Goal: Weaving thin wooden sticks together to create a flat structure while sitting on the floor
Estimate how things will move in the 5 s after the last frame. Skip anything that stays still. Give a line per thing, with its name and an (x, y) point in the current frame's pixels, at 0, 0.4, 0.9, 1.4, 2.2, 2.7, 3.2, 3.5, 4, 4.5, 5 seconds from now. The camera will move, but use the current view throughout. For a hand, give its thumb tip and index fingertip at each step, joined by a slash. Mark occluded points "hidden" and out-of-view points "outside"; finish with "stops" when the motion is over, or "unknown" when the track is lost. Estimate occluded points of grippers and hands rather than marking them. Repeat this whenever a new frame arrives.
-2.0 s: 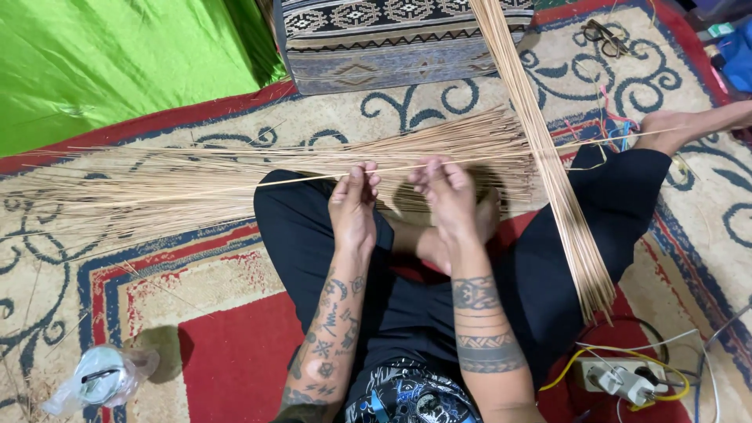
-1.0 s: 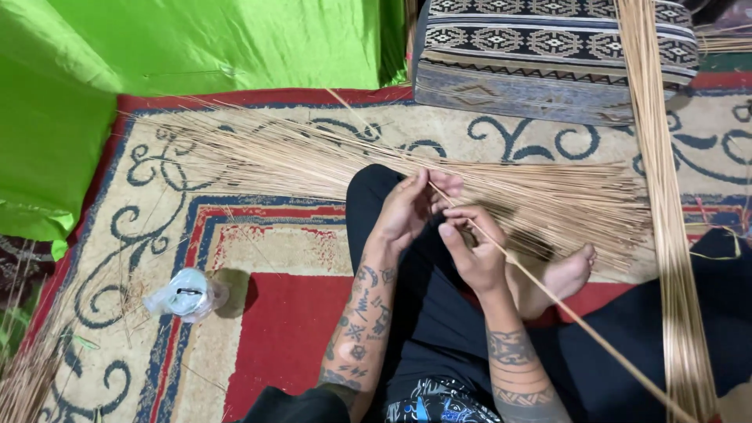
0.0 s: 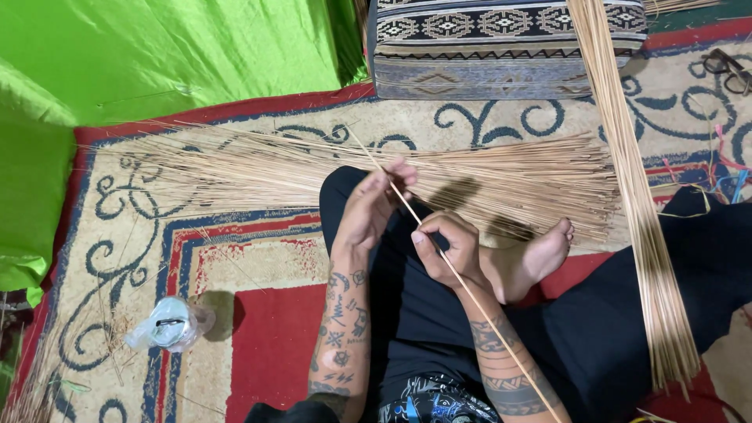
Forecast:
thin wooden stick: (456, 275) (454, 283) (465, 283) (476, 288) (473, 277) (470, 271) (472, 276) (469, 275) (471, 272) (472, 273) (462, 279)
left hand: (385, 176)/(401, 159) (371, 175)/(381, 176) (386, 180)/(396, 176) (379, 173)/(387, 173) (393, 184)/(406, 183) (378, 177)/(405, 181) (384, 175)/(397, 184) (390, 181)/(396, 174) (390, 182)/(406, 172) (394, 186)/(401, 170) (369, 179)/(383, 172)
right hand: (415, 230)/(417, 238) (407, 230)/(403, 227) (410, 223)/(403, 221) (407, 222)/(403, 221) (417, 214)/(413, 220) (421, 215)/(410, 222) (423, 220)/(406, 219) (424, 220)/(406, 225) (426, 220)/(408, 224) (405, 231)/(403, 227) (411, 233)/(408, 247)

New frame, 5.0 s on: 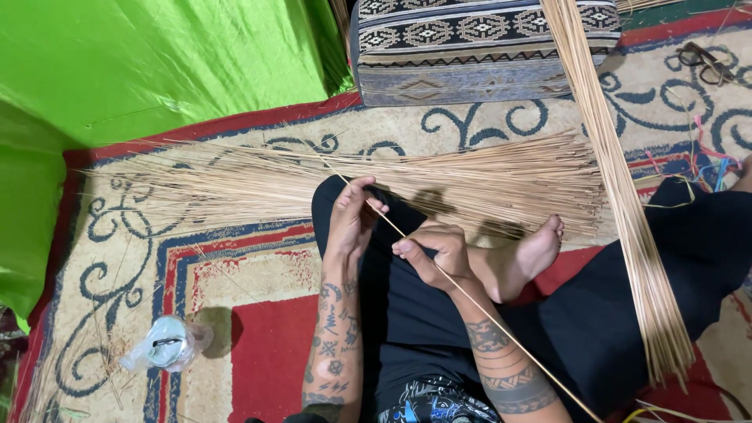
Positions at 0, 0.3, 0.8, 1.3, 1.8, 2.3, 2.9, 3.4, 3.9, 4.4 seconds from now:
thin wooden stick: (454, 281) (455, 275) (467, 254) (482, 248) (461, 222) (464, 231) (459, 233) (427, 208) (386, 194) (239, 206)
left hand: (357, 187)/(371, 179) (359, 189)/(369, 177) (376, 195)/(380, 184) (367, 183)/(370, 186) (382, 186)/(387, 172) (370, 186)/(371, 179) (352, 183)/(362, 188) (332, 186)/(342, 180) (336, 182)/(348, 180) (367, 184)/(367, 179)
right hand: (400, 238)/(397, 252) (402, 233)/(399, 248) (421, 217)/(409, 232) (439, 207)/(421, 225) (454, 197)/(439, 220) (436, 202)/(416, 225) (433, 207)/(416, 214) (436, 204)/(420, 207) (468, 190)/(452, 191) (503, 191)/(513, 183)

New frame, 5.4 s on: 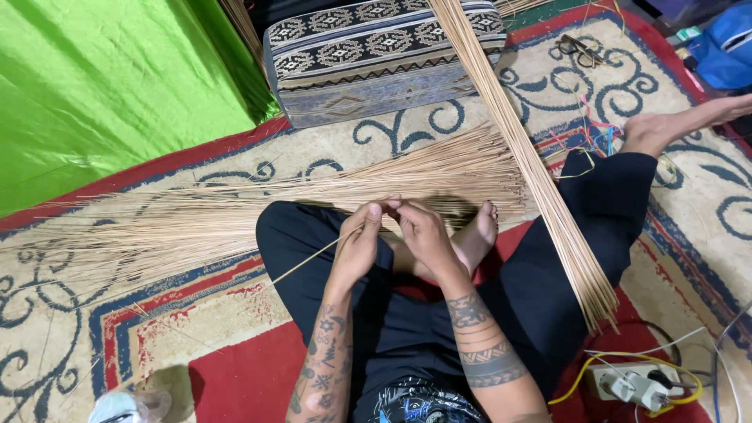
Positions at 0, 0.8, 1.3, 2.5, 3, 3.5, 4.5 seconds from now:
thin wooden stick: (276, 280) (263, 255) (284, 310) (393, 254) (386, 259) (386, 269) (367, 273)
left hand: (379, 202)/(399, 203) (369, 196)/(399, 204) (399, 234)/(398, 229) (410, 228)/(403, 253) (411, 226)/(398, 258) (414, 230)/(408, 257) (386, 233)/(388, 271)
right hand: (401, 214)/(392, 218) (397, 211)/(395, 217) (437, 194)/(435, 188) (451, 184)/(439, 183) (441, 189)/(427, 190) (445, 191)/(434, 186) (478, 175)/(471, 181)

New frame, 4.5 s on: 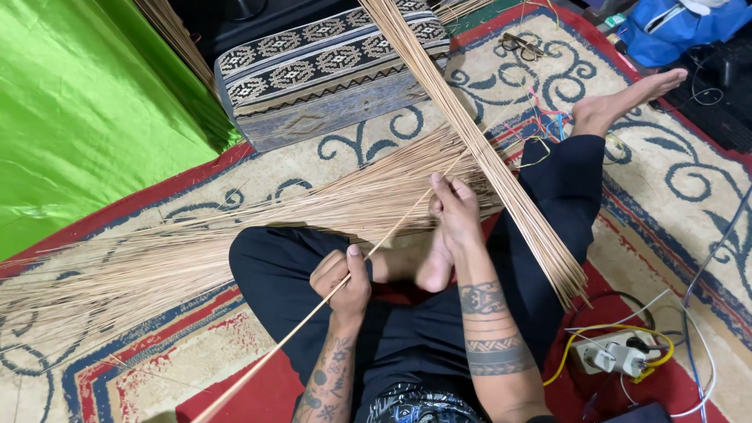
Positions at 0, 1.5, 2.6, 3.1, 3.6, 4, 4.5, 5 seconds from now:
thin wooden stick: (341, 286) (489, 64) hidden hidden hidden hidden hidden hidden
thin wooden stick: hidden hidden hidden hidden (228, 227) (252, 222) (191, 237) (185, 249)
left hand: (351, 244)/(360, 281) (367, 253)/(379, 270) (368, 222)/(370, 224) (362, 223)/(364, 223) (353, 223)/(356, 221) (360, 230)/(359, 224) (324, 223)/(308, 205) (321, 233)/(314, 218)
right hand: (437, 176)/(431, 183) (508, 138)/(505, 123) (499, 183)/(501, 179) (478, 193)/(484, 179) (394, 242)/(396, 225) (399, 232)/(399, 225) (397, 222)/(397, 215) (403, 223)/(403, 215)

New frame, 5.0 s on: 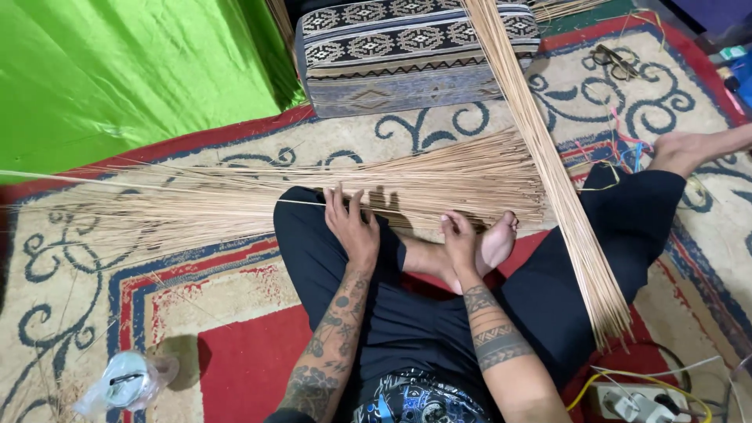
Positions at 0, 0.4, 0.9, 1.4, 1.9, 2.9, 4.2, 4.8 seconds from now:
thin wooden stick: (235, 195) (245, 223) (277, 206) (436, 179) (480, 217) (471, 212) (447, 219) (439, 219)
left hand: (364, 208)/(362, 192) (281, 228)/(238, 235) (294, 202)/(293, 194) (396, 203)/(398, 197) (368, 202)/(376, 195) (382, 217)/(385, 206) (354, 209)/(360, 201) (397, 221)/(402, 210)
right hand: (444, 217)/(446, 209) (422, 220)/(430, 217) (442, 181)/(470, 183) (449, 208)/(464, 202) (542, 207)/(528, 206) (478, 206)/(469, 209) (448, 214)/(439, 211) (457, 212)/(450, 211)

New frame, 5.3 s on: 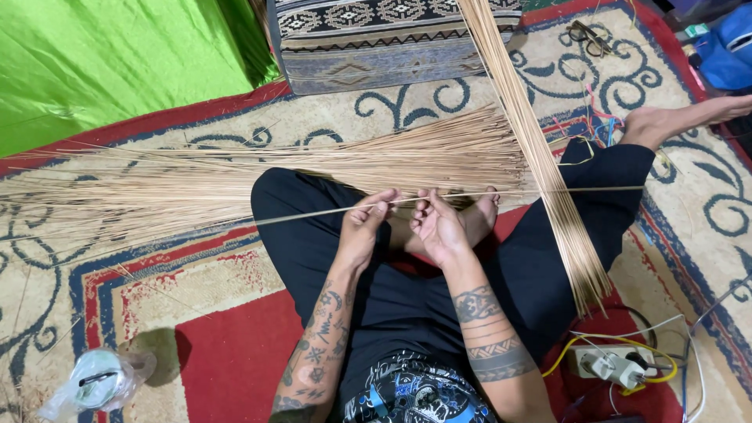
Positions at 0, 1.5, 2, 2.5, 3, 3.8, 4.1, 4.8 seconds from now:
thin wooden stick: (411, 200) (319, 199) (292, 199) (238, 219) (221, 205) hidden hidden hidden
left hand: (390, 201)/(392, 188) (357, 196)/(364, 186) (313, 195)/(317, 184) (368, 202)/(369, 195) (361, 203)/(363, 198) (395, 201)/(390, 203) (393, 193)/(397, 181) (383, 171)/(386, 167)
right hand: (433, 189)/(419, 193) (430, 190)/(420, 189) (460, 181)/(454, 182) (412, 195)/(413, 198) (392, 220)/(387, 207) (564, 210)/(567, 202) (563, 213)/(564, 204) (545, 205)/(557, 192)

